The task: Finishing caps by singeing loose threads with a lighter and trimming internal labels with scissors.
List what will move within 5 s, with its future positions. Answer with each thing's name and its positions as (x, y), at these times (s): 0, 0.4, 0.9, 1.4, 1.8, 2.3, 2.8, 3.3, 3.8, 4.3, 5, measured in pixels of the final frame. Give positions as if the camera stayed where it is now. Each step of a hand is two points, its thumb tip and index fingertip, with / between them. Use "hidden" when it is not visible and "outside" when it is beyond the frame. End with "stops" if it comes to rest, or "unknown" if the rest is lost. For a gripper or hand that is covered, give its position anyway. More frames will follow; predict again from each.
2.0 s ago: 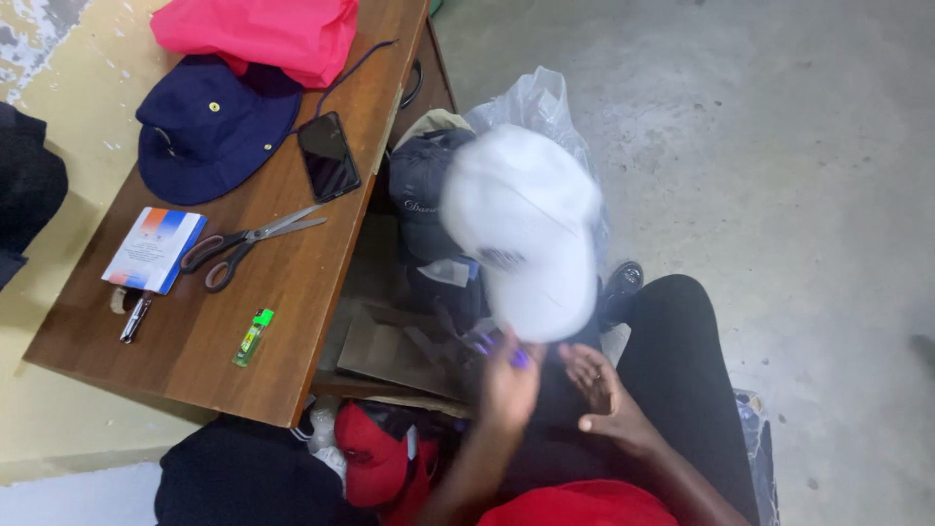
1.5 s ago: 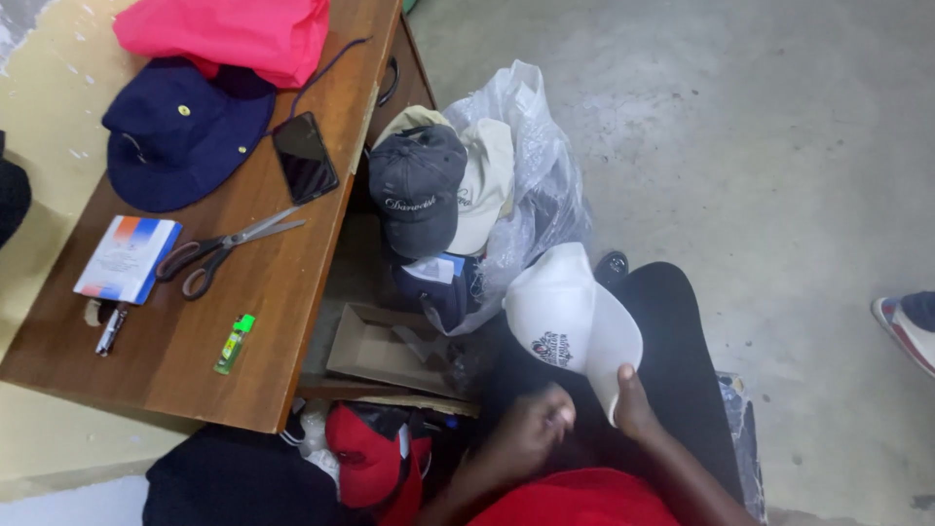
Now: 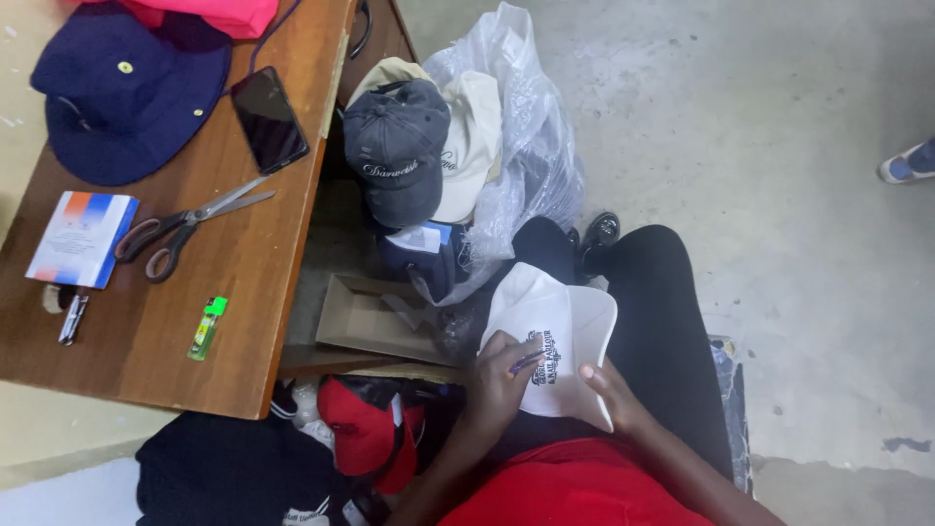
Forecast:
small purple thread snips: (523, 364) (491, 351) (505, 339) (500, 369) (521, 382) (446, 344) (528, 370) (524, 378) (522, 378) (519, 372) (523, 371)
left hand: (539, 359)/(540, 337) (517, 355)/(514, 358) (524, 347)/(521, 339) (520, 368)/(484, 379) (510, 376)/(521, 383) (463, 342)/(429, 312) (529, 380)/(535, 340) (523, 383)/(532, 356) (527, 382)/(532, 353) stops
right hand: (583, 366)/(566, 334) (586, 369)/(568, 331) (586, 376)/(566, 341) (587, 362)/(570, 332) (585, 365)/(569, 338) (573, 351)/(566, 344) (600, 346)/(560, 337) (605, 346)/(568, 333) (601, 347)/(555, 333) (598, 352)/(552, 339) (594, 368)/(556, 335)

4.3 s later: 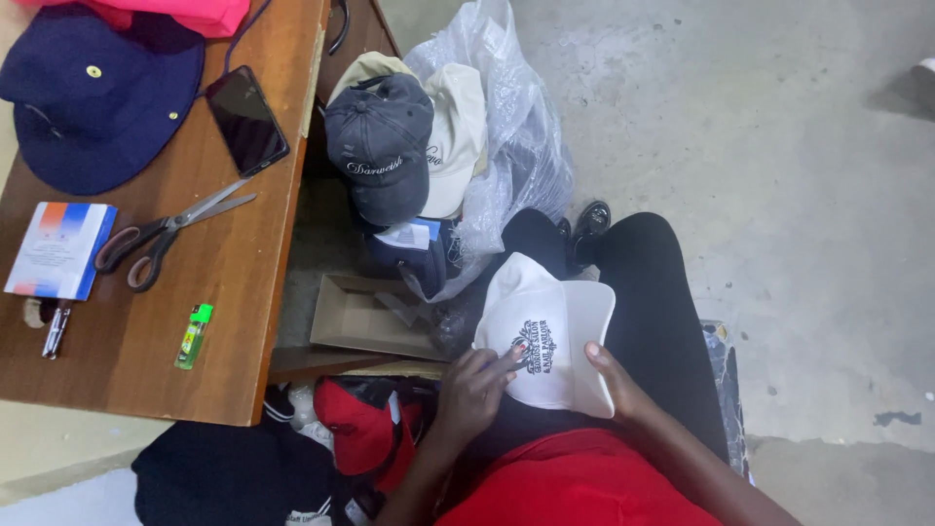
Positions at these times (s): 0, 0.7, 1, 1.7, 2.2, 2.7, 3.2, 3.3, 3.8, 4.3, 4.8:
right hand: (586, 342)/(541, 332) (582, 360)/(544, 328) (580, 366)/(538, 331) (579, 374)/(538, 329) (583, 374)/(551, 330) (583, 370)/(543, 337) (578, 370)/(537, 333) (580, 370)/(540, 336) (576, 366)/(542, 333) (575, 370)/(544, 337) (581, 363)/(546, 335)

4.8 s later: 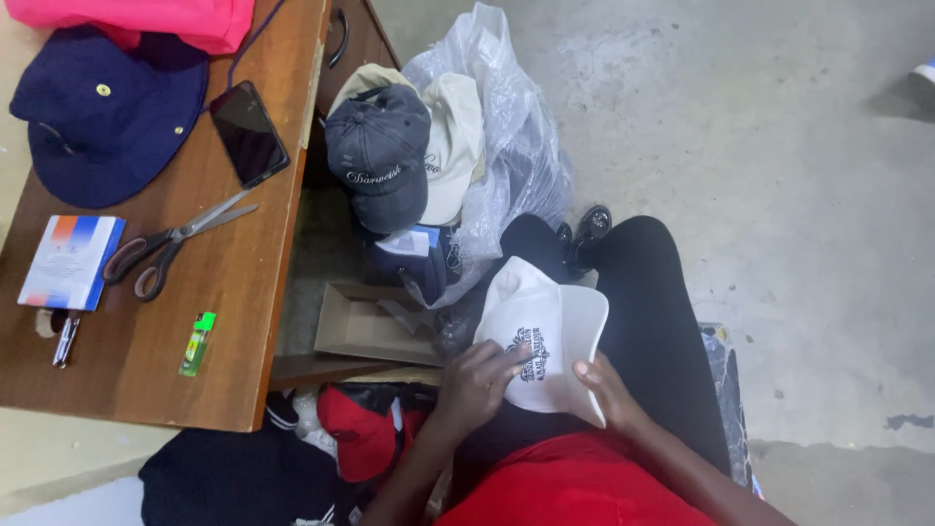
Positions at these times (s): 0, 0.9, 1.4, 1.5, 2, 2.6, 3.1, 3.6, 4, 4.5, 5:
small purple thread snips: (517, 365) (524, 371) (520, 373) (520, 370) (518, 369) hidden hidden hidden (521, 379) (514, 352) (516, 346)
left hand: (515, 366)/(528, 347) (521, 377)/(531, 352) (522, 370)/(534, 357) (522, 372)/(531, 351) (516, 368)/(532, 352) (523, 387)/(534, 362) (518, 378)/(538, 363) (523, 378)/(534, 359) (520, 384)/(534, 363) (518, 363)/(535, 361) (521, 360)/(532, 363)
right hand: (575, 363)/(542, 337) (574, 358)/(537, 336) (576, 357)/(542, 335) (576, 357)/(540, 334) (582, 352)/(549, 339) (584, 331)/(549, 330) (587, 328)/(549, 328) (580, 337)/(544, 331) (600, 342)/(551, 337) (572, 303)/(543, 325) (575, 304)/(554, 322)

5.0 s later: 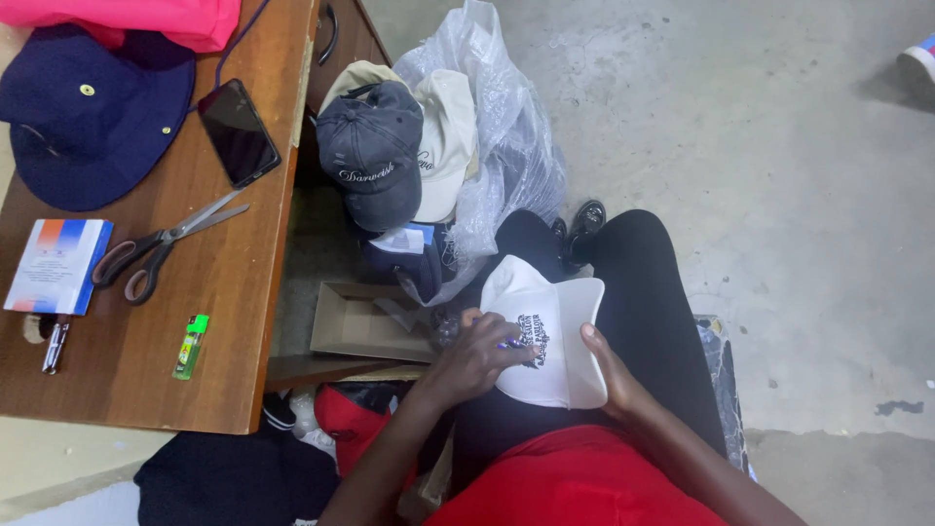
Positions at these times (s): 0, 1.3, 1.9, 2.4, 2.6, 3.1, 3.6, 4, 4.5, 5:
small purple thread snips: (513, 343) (511, 345) (512, 345) (481, 341) (492, 366) (493, 365) (496, 366) (501, 376) (505, 376) (512, 366)
left hand: (517, 358)/(529, 360) (519, 357)/(532, 360) (520, 355)/(532, 360) (490, 345)/(491, 320) (500, 377)/(505, 351) (502, 374)/(503, 346) (505, 365)/(500, 337) (517, 372)/(511, 345) stops
right hand: (571, 301)/(550, 319) (550, 303)/(549, 312) (553, 313)/(549, 314) (581, 332)/(541, 345) (593, 356)/(545, 343) (580, 365)/(526, 336) (576, 400)/(538, 348) (567, 422)/(531, 360) (556, 430)/(531, 358) (556, 427)/(529, 358)

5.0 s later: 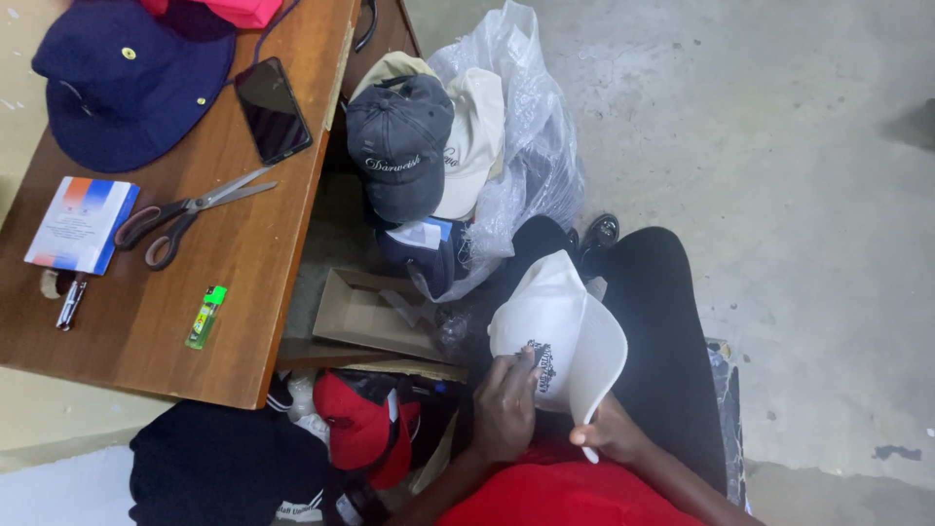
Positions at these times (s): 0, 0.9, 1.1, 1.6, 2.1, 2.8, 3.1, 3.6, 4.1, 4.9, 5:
white embroidered baseball cap: (555, 342) (553, 342) (554, 341) (558, 336) (566, 334) (577, 331) (569, 334) (571, 333) (554, 330) stops
small purple thread snips: (526, 370) (527, 361) (528, 358) (531, 417) (519, 398) (503, 372) (509, 367) (519, 360) (525, 364) hidden hidden
left hand: (534, 370)/(532, 348) (529, 370)/(525, 348) (530, 362)/(529, 345) (552, 436)/(584, 434) (562, 398)/(575, 371) (513, 354)/(522, 319) (556, 399)/(576, 382) (527, 365)/(531, 333) (522, 366)/(537, 341) stops
right hand: (568, 435)/(542, 364) (572, 430)/(547, 358) (574, 421)/(559, 357) (621, 351)/(575, 333) (619, 365)/(570, 345) (628, 404)/(582, 353) (611, 406)/(566, 372) (609, 409)/(574, 355) (580, 396)/(550, 335) stops

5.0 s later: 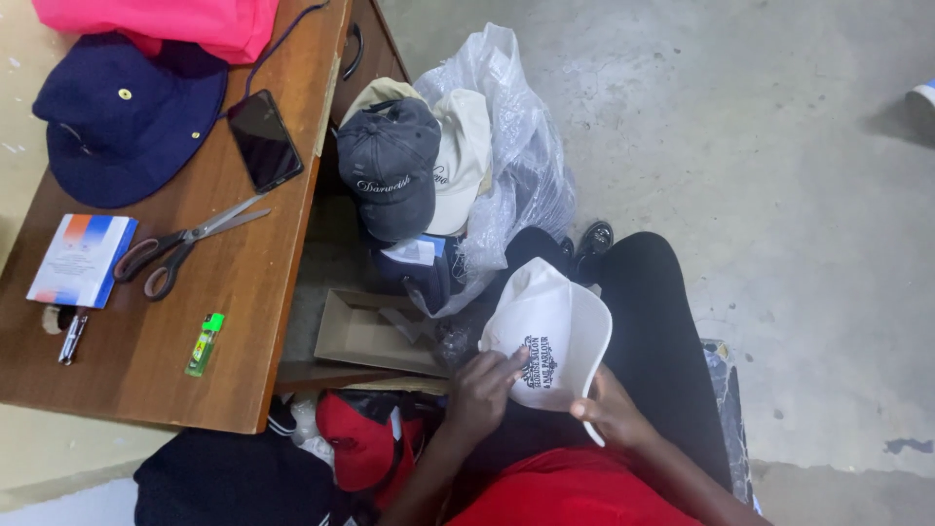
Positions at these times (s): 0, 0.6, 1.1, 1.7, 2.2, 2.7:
white embroidered baseball cap: (545, 340) (549, 344) (560, 329) stops
small purple thread snips: hidden hidden (472, 398) hidden hidden (414, 334)
left hand: (514, 370)/(526, 349) (489, 353)/(503, 346) (488, 384)/(515, 381) (541, 394)/(573, 376) (536, 386)/(560, 358) (423, 321)/(391, 297)
right hand: (572, 407)/(546, 344) (542, 411)/(517, 374) (596, 384)/(567, 327) (605, 353)/(564, 345) (605, 363)/(556, 346) (603, 390)/(563, 347)

